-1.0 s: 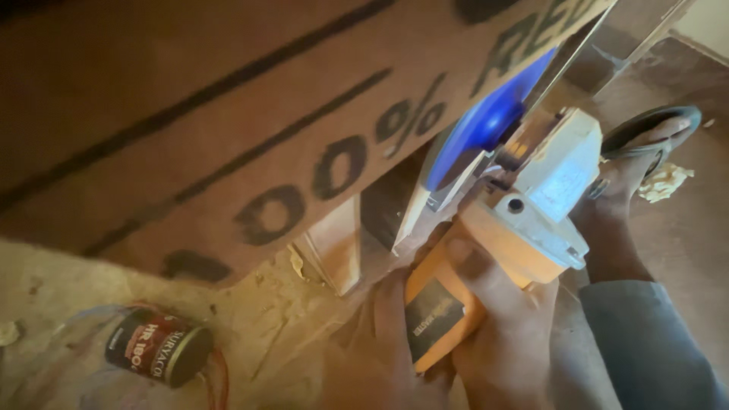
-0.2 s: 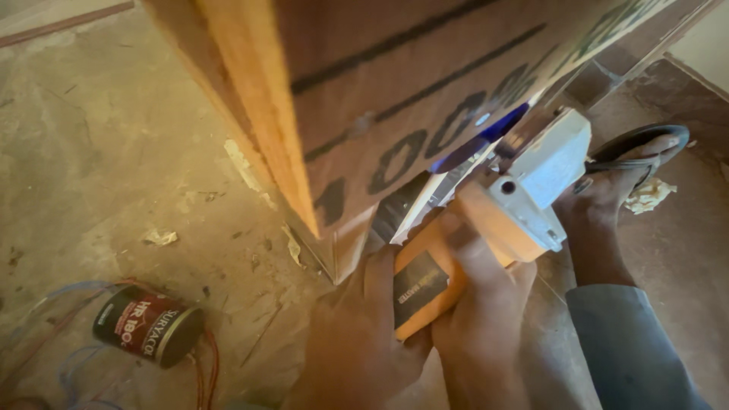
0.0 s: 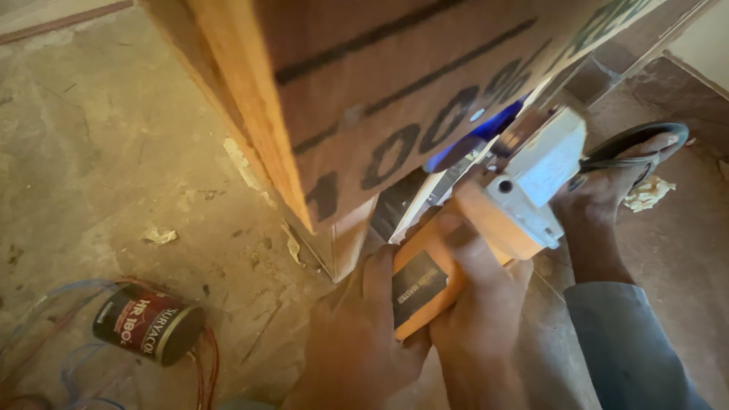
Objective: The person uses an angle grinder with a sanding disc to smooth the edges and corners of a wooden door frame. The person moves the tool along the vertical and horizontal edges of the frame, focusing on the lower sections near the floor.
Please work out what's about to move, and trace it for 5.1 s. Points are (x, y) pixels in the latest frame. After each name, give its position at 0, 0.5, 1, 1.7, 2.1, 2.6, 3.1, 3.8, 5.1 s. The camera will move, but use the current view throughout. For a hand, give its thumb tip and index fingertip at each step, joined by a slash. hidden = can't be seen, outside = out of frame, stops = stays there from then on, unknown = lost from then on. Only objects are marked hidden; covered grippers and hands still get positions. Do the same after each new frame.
orange angle grinder with blue sanding disc: (497, 208) (492, 218) (478, 215) (488, 193) (479, 201) (487, 207) (482, 207) (485, 197) (473, 202)
left hand: (428, 319)/(396, 242) (429, 310)/(400, 251) (425, 303)/(385, 234) (425, 301)/(390, 236) (423, 308)/(389, 239) (426, 316)/(397, 251) (425, 317)/(396, 251) (416, 307)/(402, 251) (414, 314)/(394, 253)
right hand: (458, 229)/(460, 192) (452, 221)/(454, 200) (439, 209)/(441, 178) (458, 210)/(445, 189) (448, 212)/(434, 198) (457, 220)/(439, 213) (450, 221)/(432, 216) (453, 208)/(445, 194) (446, 225)/(437, 206)

